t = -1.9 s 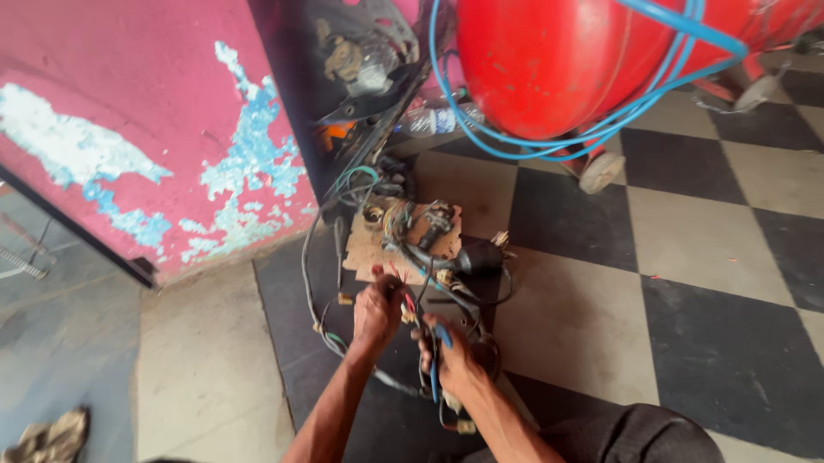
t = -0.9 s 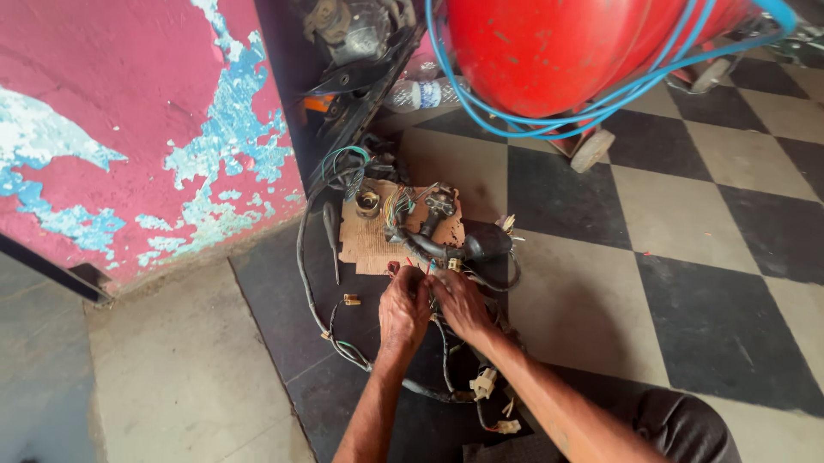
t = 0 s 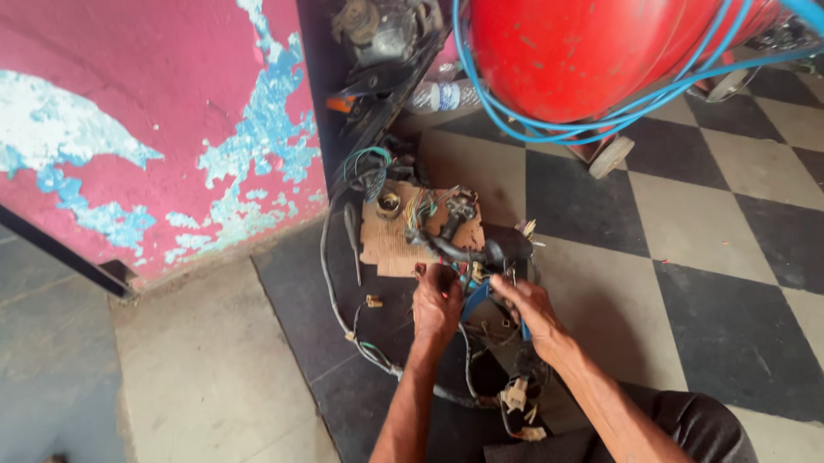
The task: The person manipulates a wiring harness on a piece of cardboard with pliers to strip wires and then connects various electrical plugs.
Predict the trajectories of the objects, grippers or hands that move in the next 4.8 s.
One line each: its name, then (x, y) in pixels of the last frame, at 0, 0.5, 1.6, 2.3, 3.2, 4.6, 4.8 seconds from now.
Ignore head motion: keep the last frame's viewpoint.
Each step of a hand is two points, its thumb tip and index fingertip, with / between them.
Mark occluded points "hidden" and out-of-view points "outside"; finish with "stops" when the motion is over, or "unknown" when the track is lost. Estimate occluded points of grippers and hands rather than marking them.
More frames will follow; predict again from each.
blue-handled pliers: (496, 296) (494, 299) (468, 297) (445, 281) (440, 273) (454, 287) (453, 286)
wiring harness with plugs: (458, 273) (451, 272) (447, 266) (447, 257) (446, 256) (431, 262) (432, 260)
left hand: (456, 281)/(451, 275) (454, 283)/(450, 278) (439, 269)/(435, 253) (437, 279)/(436, 265) (435, 270)/(432, 267) (425, 266)/(425, 266) (429, 266)/(428, 267)
right hand: (497, 281)/(502, 297) (503, 263)/(490, 283) (458, 282)/(450, 276) (448, 257)/(451, 260) (432, 257)/(471, 254) (452, 310)/(454, 270) (450, 311)/(451, 271)

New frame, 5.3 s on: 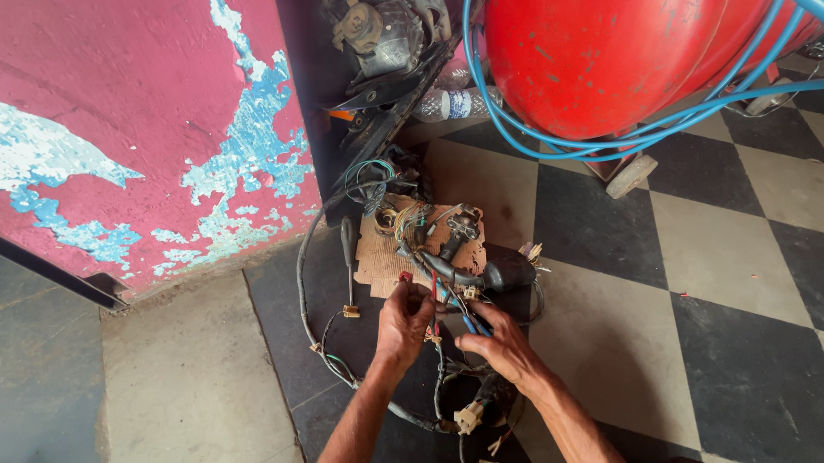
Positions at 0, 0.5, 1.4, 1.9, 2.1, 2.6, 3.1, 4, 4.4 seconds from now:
blue-handled pliers: (467, 315) (469, 318) (452, 320) (451, 319) (451, 319) (450, 320) (454, 321) (459, 324) (460, 327)
left hand: (428, 297)/(429, 295) (424, 291)/(429, 292) (431, 295)/(433, 297) (432, 293)/(435, 297) (431, 293)/(434, 297) (431, 293)/(433, 297) (429, 291)/(431, 295) (457, 309)/(439, 310) (459, 320)/(433, 319)
right hand: (461, 345)/(460, 302) (460, 344)/(459, 300) (452, 349)/(454, 297) (452, 345)/(451, 296) (453, 344)/(450, 304) (454, 347)/(451, 304) (453, 348)/(449, 313) (467, 350)/(455, 307) (466, 354)/(453, 321)

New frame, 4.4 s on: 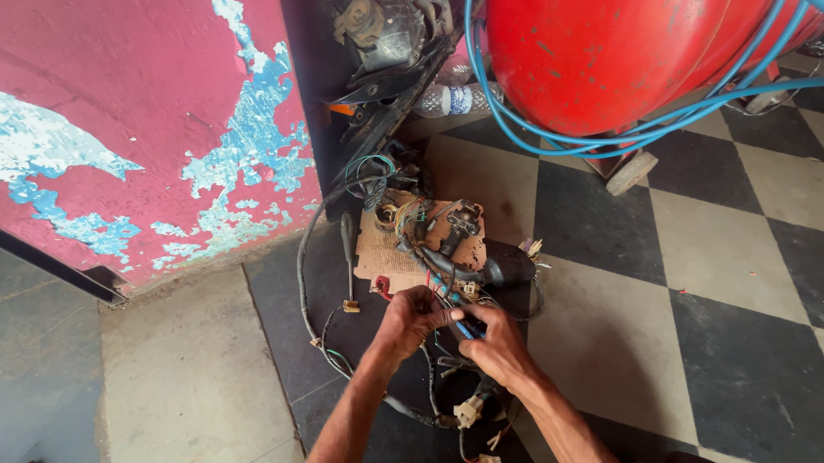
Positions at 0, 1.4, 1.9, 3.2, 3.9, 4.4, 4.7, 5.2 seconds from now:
blue-handled pliers: (462, 323) (471, 317) (474, 313) (517, 317) (485, 325) (489, 323) (504, 317) (533, 318)
left hand: (461, 316)/(436, 315) (431, 299)/(444, 306) (434, 290)/(432, 288) (425, 292)/(426, 290) (440, 295)/(442, 296) stops
right hand: (468, 349)/(456, 316) (472, 344)/(463, 302) (470, 342)/(477, 309) (447, 314)/(447, 315) (464, 354)/(504, 303) (479, 348)/(501, 307) (506, 320)/(504, 313) (549, 313)/(548, 310)

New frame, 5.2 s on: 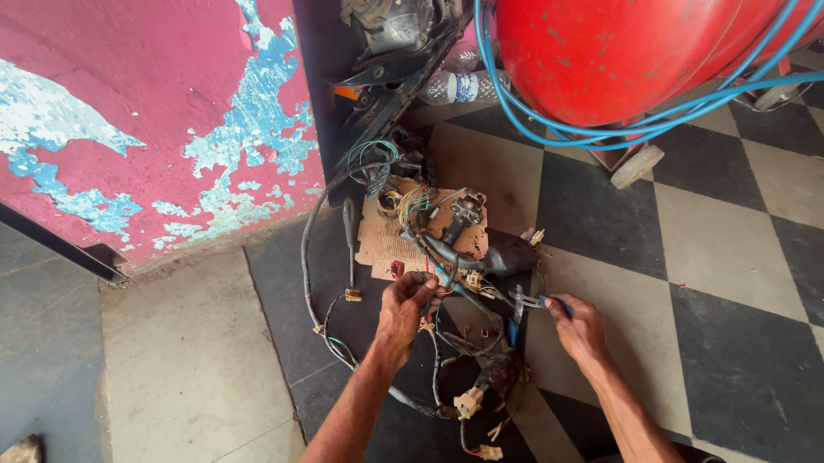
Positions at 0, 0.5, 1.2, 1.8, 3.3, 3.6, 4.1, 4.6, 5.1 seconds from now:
blue-handled pliers: (530, 309) (527, 311) (548, 298) (445, 307) (485, 322) (477, 322) (470, 320) (468, 314) (469, 312)
left hand: (433, 280)/(437, 282) (437, 281)/(441, 281) (449, 285)/(450, 289) (443, 282)/(444, 287) (447, 287)/(451, 291) stops
right hand: (547, 304)/(545, 301) (508, 333)/(543, 304) (539, 295)/(571, 301) (449, 286)/(443, 291) (472, 314)/(469, 304) (467, 324)/(470, 293) (461, 321)/(461, 290) stops

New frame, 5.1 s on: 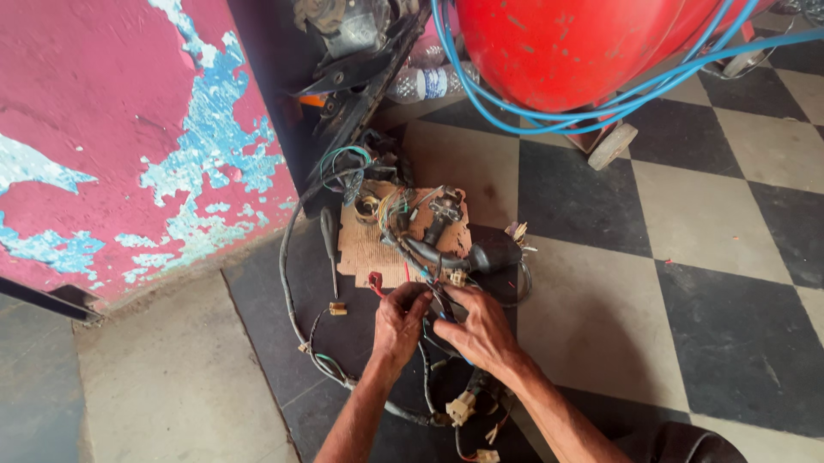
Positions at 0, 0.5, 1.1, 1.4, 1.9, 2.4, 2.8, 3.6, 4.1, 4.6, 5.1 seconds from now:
left hand: (428, 293)/(430, 295) (429, 292)/(432, 296) (431, 288)/(435, 289) (432, 287)/(438, 287) (431, 288)/(435, 287) (432, 290)/(434, 293) (427, 287)/(431, 293) (425, 288)/(430, 292) (425, 290)/(428, 294) (426, 287)/(428, 291) (447, 306)/(425, 302)

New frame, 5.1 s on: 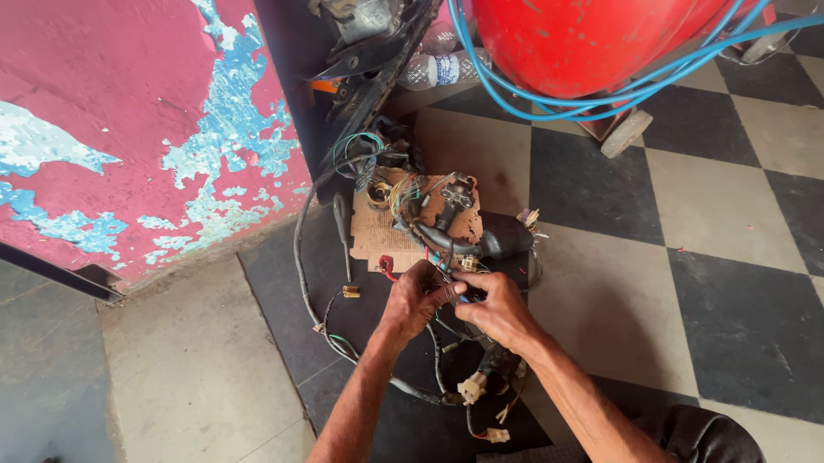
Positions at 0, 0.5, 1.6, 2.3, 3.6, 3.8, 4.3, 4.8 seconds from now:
blue-handled pliers: (461, 291) (466, 295) (472, 311) (465, 304) (516, 294) (532, 286) (490, 322) (483, 299)
left hand: (463, 291)/(441, 287) (460, 292)/(442, 294) (429, 271)/(437, 274) (436, 273)/(442, 278) (447, 290)/(431, 296) (448, 294)/(429, 293) (427, 279)/(444, 283) (443, 280)/(439, 277)
right hand: (461, 311)/(449, 275) (461, 304)/(459, 285) (456, 304)/(444, 287) (459, 312)/(446, 283) (502, 270)/(502, 261) (521, 277)/(519, 266) (480, 300)/(485, 301) (466, 284)/(484, 276)

